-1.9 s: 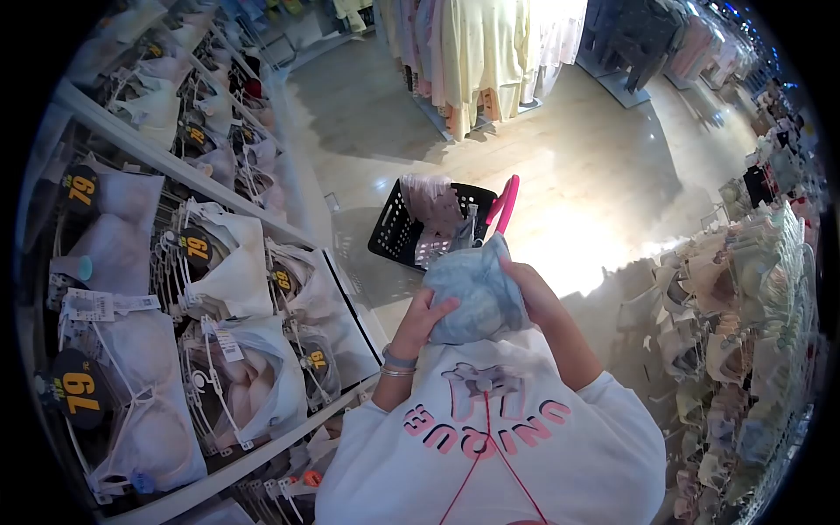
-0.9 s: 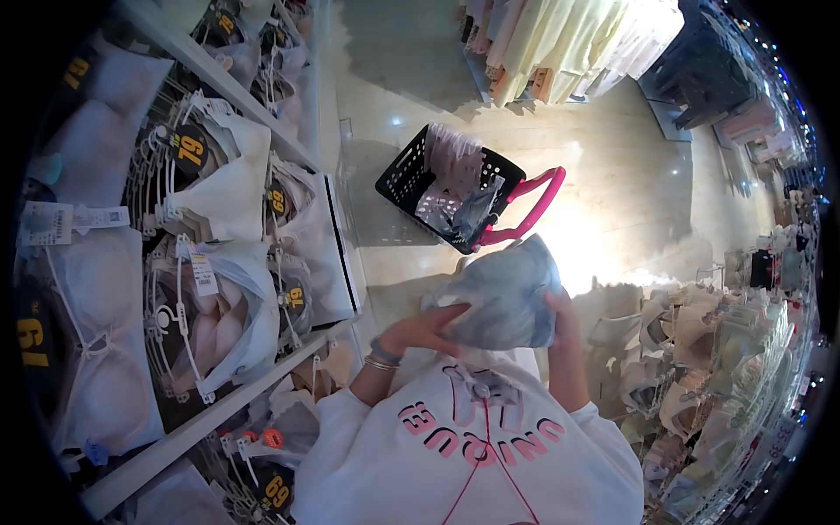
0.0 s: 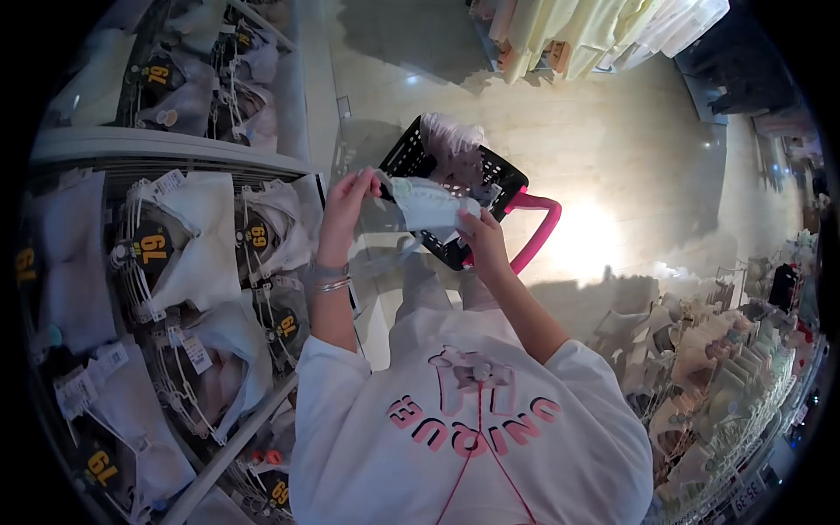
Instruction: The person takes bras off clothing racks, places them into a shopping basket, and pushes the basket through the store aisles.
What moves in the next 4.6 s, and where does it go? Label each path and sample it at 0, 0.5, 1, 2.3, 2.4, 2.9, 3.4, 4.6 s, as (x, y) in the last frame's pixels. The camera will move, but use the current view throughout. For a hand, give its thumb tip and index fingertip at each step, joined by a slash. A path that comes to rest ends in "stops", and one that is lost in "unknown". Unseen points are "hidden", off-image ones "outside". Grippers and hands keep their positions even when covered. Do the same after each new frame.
light blue bra: (428, 207) (427, 255) (435, 249) (399, 215) (400, 216) (404, 205) stops
white bra: hidden hidden hidden (437, 202) (437, 204) (434, 179) (428, 141) (413, 217)
left hand: (370, 170)/(376, 188) (375, 242)/(365, 249) (425, 234)/(419, 212) (400, 202)/(393, 187) (401, 201)/(394, 186) (398, 208)/(394, 197) (383, 166)/(374, 146) (398, 247)/(388, 246)
right hand: (465, 212)/(461, 206) (427, 281)/(435, 285) (427, 275)/(433, 270) (440, 212)/(443, 214) (442, 216)/(446, 218) (438, 190)/(438, 188) (452, 180)/(456, 160) (443, 222)/(462, 214)

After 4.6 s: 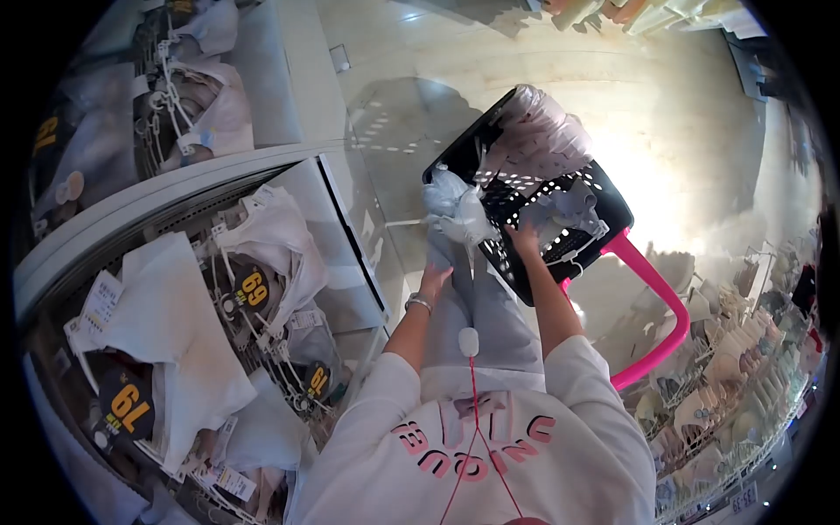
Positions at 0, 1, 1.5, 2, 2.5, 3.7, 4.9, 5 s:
light blue bra: (444, 193) (445, 190) (456, 205) (489, 264) (491, 257) (504, 204) (575, 253) (575, 253)
white bra: (467, 220) (467, 219) (474, 265) (506, 286) (514, 278) (481, 176) hidden hidden
left hand: (453, 266)/(435, 258) (447, 198)/(430, 189) (476, 241)/(467, 229) (515, 316)/(507, 299) (501, 320)/(489, 298) (474, 195)/(473, 195) (454, 277)/(455, 267) (496, 296)/(495, 284)
right hand: (506, 228)/(528, 214) (463, 245)/(489, 230) (480, 226)/(501, 223) (503, 234)/(509, 234) (512, 203)/(509, 203) (520, 235)/(523, 236) (594, 365)/(597, 359) (665, 375)/(669, 371)

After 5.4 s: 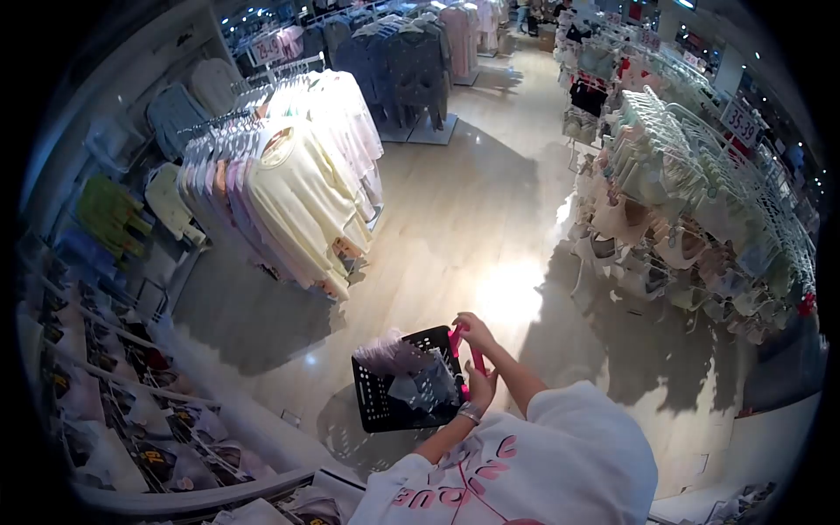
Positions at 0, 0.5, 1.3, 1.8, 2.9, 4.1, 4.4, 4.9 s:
black shopping basket with pink handle: (409, 381) (415, 373) (457, 366) (483, 351) (555, 319) (594, 341) (608, 357) (637, 374)
left hand: (497, 369)/(469, 359) (497, 399)/(498, 392) (418, 427)/(419, 420) (434, 368)/(436, 367) (531, 284)/(532, 283) (591, 276)/(594, 276) (618, 291)/(620, 291) (651, 333)/(651, 332)
right hand: (460, 332)/(455, 325) (483, 348)/(484, 342) (442, 433)/(455, 434) (447, 399)/(454, 398) (527, 313)/(533, 316) (584, 292)/(585, 297) (608, 306)/(610, 310) (647, 355)/(651, 359)

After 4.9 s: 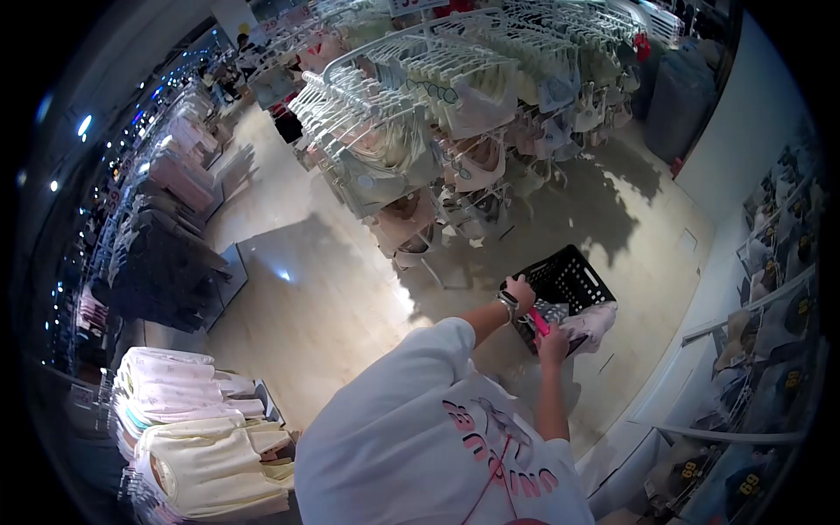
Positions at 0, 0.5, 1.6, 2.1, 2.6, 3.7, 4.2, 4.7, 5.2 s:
black shopping basket with pink handle: (558, 302) (572, 263) (622, 214) (655, 212) (667, 212) (668, 212) (665, 210) (658, 208) (637, 210)
left hand: (524, 305)/(523, 301) (552, 305)/(549, 303) (595, 236)/(592, 232) (623, 223)/(620, 221) (640, 226)/(638, 224) (640, 229)/(637, 227) (636, 225)/(633, 224) (631, 224)/(627, 223) (618, 241)/(612, 239)
right hand: (539, 331)/(548, 329) (572, 319)/(584, 316) (615, 249)/(618, 249) (639, 242)/(641, 241) (653, 247)/(656, 245) (652, 248)/(657, 247) (654, 244)/(656, 242) (648, 243)/(651, 242) (638, 250)/(640, 246)

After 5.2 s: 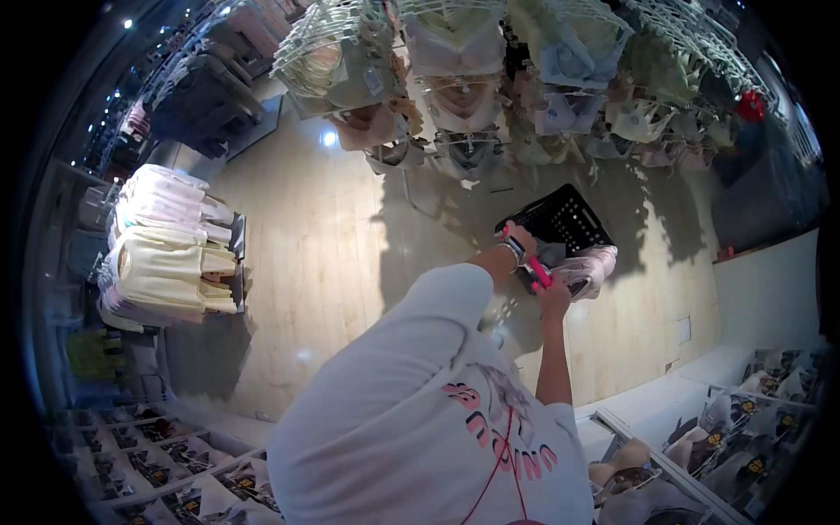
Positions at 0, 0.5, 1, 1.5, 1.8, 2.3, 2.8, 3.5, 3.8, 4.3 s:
black shopping basket with pink handle: (556, 238) (531, 237) (538, 238) (530, 224) (518, 225) (505, 225) (508, 223) (496, 190) stops
pale green bra on a hanger: (344, 89) (344, 89) (344, 89) (344, 89) (344, 89) (340, 95) (362, 105) (356, 116) (348, 129) (349, 117)
left hand: (523, 256)/(522, 251) (516, 277)/(515, 273) (509, 267)/(507, 263) (511, 245)/(521, 228) (408, 120)/(396, 93) (352, 97)/(345, 92) (349, 87)/(347, 88) (291, 85)/(291, 82) (295, 124)/(312, 123) (304, 122)/(309, 116)
right hand: (541, 283)/(548, 280) (541, 291)/(552, 288) (533, 286)/(541, 283) (524, 268)/(532, 267) (517, 256)/(525, 259) (493, 219)/(497, 223) (489, 195)/(512, 194) (385, 107)/(379, 108) (381, 101)/(374, 102) (379, 89)/(376, 90)

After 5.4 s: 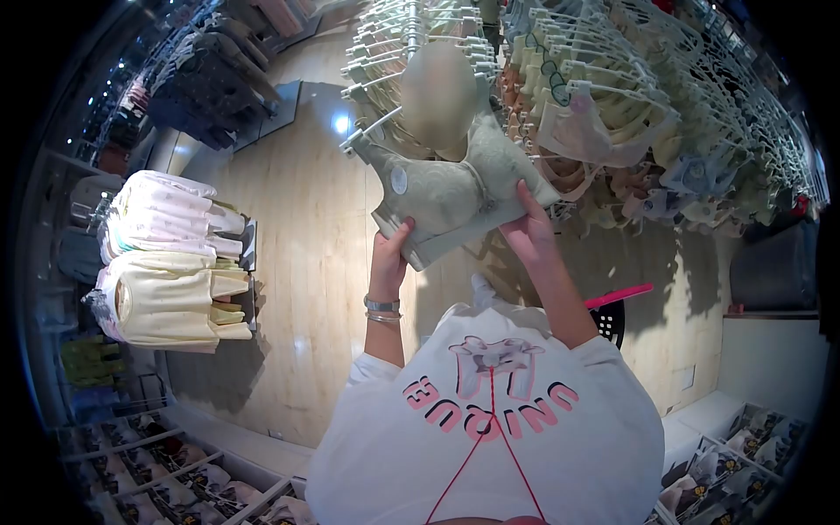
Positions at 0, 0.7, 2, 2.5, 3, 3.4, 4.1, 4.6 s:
black shopping basket with pink handle: (605, 325) (605, 325) (605, 325) (605, 325) (609, 366) (610, 375) (643, 387) (658, 392)
pale green bra on a hanger: (462, 199) (468, 187) (451, 192) (445, 149) stops
left hand: (406, 221)/(410, 210) (397, 212)/(400, 202) (390, 216)/(386, 210) (458, 285)/(455, 275) (513, 318)/(513, 311) (511, 333)/(514, 327) (620, 371)/(640, 360) (642, 390)/(661, 381)
right hand: (523, 184)/(511, 168) (557, 182)/(552, 168) (537, 196)/(522, 186) (622, 284)/(651, 284) (609, 295)/(623, 294) (599, 322)/(618, 309) (617, 366)/(635, 346) (639, 383)/(646, 370)

